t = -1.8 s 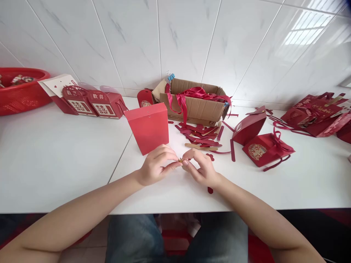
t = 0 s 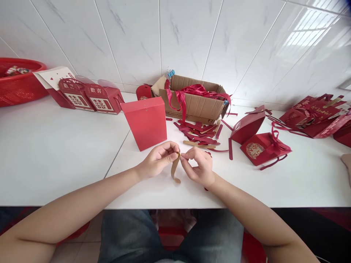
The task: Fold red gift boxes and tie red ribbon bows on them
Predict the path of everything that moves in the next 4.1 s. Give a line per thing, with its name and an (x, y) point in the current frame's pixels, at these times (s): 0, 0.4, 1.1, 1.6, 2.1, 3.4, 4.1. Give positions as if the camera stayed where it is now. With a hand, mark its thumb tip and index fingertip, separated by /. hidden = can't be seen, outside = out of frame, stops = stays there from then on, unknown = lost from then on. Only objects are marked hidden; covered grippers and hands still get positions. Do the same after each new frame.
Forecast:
plain red tapered gift box: (146, 123) (146, 123) (155, 129) (182, 146) (186, 150) (184, 152) (190, 154)
gold handle strap with fastener: (175, 167) (178, 166) (187, 159) (194, 156) (187, 155) hidden (193, 156)
left hand: (180, 154)/(177, 156) (180, 151)/(174, 155) (147, 122)/(144, 115) (176, 147)/(173, 130) (182, 151)/(186, 150) (183, 157)/(185, 156) (192, 157)/(181, 153)
right hand: (183, 157)/(183, 160) (179, 156)/(178, 154) (188, 153)/(186, 152) (192, 150)/(190, 151) (189, 156)/(186, 157) (192, 159)/(197, 157) (198, 152)/(204, 154)

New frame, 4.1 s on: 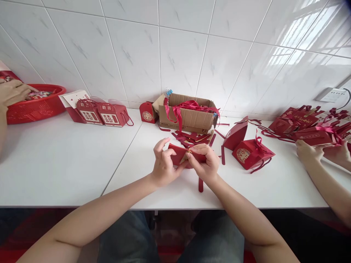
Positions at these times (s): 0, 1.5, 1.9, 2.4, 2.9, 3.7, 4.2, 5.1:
plain red tapered gift box: (183, 156) (187, 159) (188, 159) (187, 159) (188, 160) (189, 161) (188, 160) (197, 159)
gold handle strap with fastener: (185, 158) (183, 150) (184, 152) (184, 152) (184, 152) (184, 164) (183, 165) (191, 149)
left hand: (186, 160)/(176, 155) (193, 145)/(194, 144) (194, 148)/(193, 149) (194, 149)/(193, 150) (193, 149)/(192, 151) (187, 158)/(194, 160) (185, 163)/(195, 155) (194, 151)/(201, 148)
right hand: (189, 154)/(193, 154) (192, 159)/(195, 158) (191, 159)/(195, 158) (193, 159)/(196, 157) (192, 159)/(195, 156) (192, 160)/(191, 151) (191, 163)/(191, 160) (198, 151)/(200, 149)

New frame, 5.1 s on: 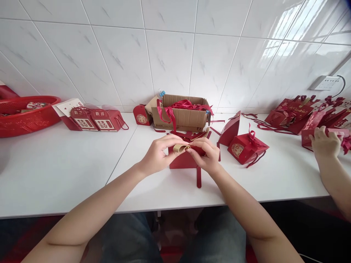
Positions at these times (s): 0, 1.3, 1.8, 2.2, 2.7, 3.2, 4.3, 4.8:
plain red tapered gift box: (188, 158) (223, 140) (222, 128) (228, 129) stops
gold handle strap with fastener: (180, 148) (236, 120) (232, 111) (239, 110) stops
small red gift box with rounded flaps: (142, 115) (142, 115) (142, 115) (142, 115) (140, 112) (141, 113) (153, 143) (159, 148)
red satin ribbon: hidden hidden hidden hidden hidden hidden (173, 117) (207, 106)
red gift box with open flap: (230, 129) hidden (247, 122) (250, 121) stops
left hand: (183, 150)/(190, 147) (168, 148)/(168, 138) (141, 135)/(132, 128) (149, 129)/(145, 124) (152, 122)/(134, 117) (152, 123)/(136, 119) (151, 156)/(148, 138) (156, 162)/(155, 140)
right hand: (188, 150)/(189, 147) (224, 137)/(247, 123) (213, 130)/(229, 118) (180, 152)/(177, 139) (181, 151)/(178, 137) (181, 149)/(178, 139) (181, 128)/(175, 124) (230, 111)/(227, 105)

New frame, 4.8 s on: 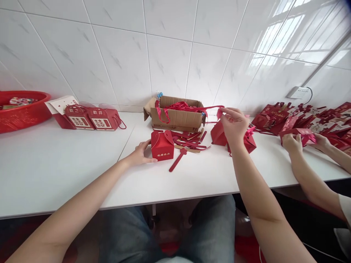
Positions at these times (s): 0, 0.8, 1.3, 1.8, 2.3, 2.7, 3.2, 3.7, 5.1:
small red gift box with rounded flaps: (162, 145) (169, 149) (170, 148) (171, 149) (173, 146) (176, 148) (174, 153) (172, 158) (169, 152)
red satin ribbon: (206, 109) (200, 148) (197, 149) (198, 148) (196, 145) (195, 145) (191, 155) (189, 159) (184, 154)
left hand: (157, 160)/(155, 139) (164, 144)/(167, 131) (169, 145)/(171, 139) (171, 147)/(173, 139) (171, 146)/(173, 140) (173, 145)/(173, 145) (171, 141)/(170, 142) (168, 138)/(167, 139) (162, 135)/(164, 135)
right hand: (225, 114)/(222, 109) (187, 125)/(187, 122) (182, 134)/(180, 131) (184, 136)/(181, 133) (179, 137)/(177, 135) (177, 142)/(172, 140) (170, 138)/(167, 139) (171, 145)/(173, 146) (167, 139)/(169, 138)

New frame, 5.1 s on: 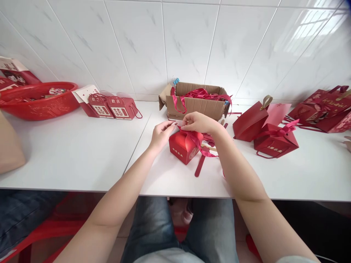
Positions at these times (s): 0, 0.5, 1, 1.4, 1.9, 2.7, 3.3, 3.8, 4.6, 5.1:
small red gift box with rounded flaps: (184, 145) (184, 146) (184, 145) (185, 145) (190, 141) (188, 142) (188, 142) (186, 142) (181, 142) (177, 146)
red satin ribbon: (201, 147) (200, 147) (200, 145) (202, 146) (201, 141) (176, 138) (183, 134) (185, 125) (181, 126) (178, 104)
left hand: (177, 125)/(178, 124) (176, 124)/(179, 122) (172, 119)/(176, 120) (178, 119)/(177, 122) (182, 93)/(179, 93) (172, 182)/(172, 169) (161, 181)/(171, 183) (154, 59)/(150, 62) (168, 65)/(168, 68) (189, 72)/(184, 69)
right hand: (183, 129)/(185, 128) (181, 127)/(182, 125) (181, 127)/(182, 121) (178, 126)/(179, 120) (180, 126)/(190, 127) (195, 106)/(204, 115) (202, 94)/(204, 106) (208, 82)/(209, 99) (209, 74)/(202, 85) (176, 90)/(174, 102)

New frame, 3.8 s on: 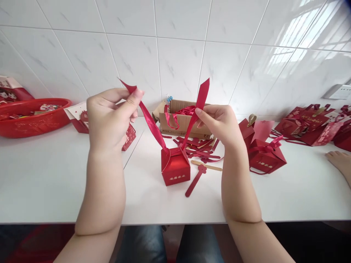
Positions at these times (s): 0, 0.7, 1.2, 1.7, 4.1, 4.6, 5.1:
small red gift box with rounded flaps: (175, 166) (169, 166) (165, 171) (169, 171) (166, 166) (170, 159) (171, 159)
red satin ribbon: (174, 148) (170, 150) (167, 128) (172, 127) (170, 140) (172, 138) (173, 144)
left hand: (144, 91)/(141, 93) (157, 97)/(157, 98) (177, 101)/(172, 99) (167, 95)/(166, 84) (159, 124)/(156, 131) (151, 129)/(149, 134) (145, 140)/(139, 143)
right hand: (195, 109)/(198, 122) (195, 104)/(189, 112) (165, 117)/(164, 126) (170, 112)/(174, 128) (191, 147)/(190, 152) (194, 137)/(197, 143) (202, 138)/(208, 143)

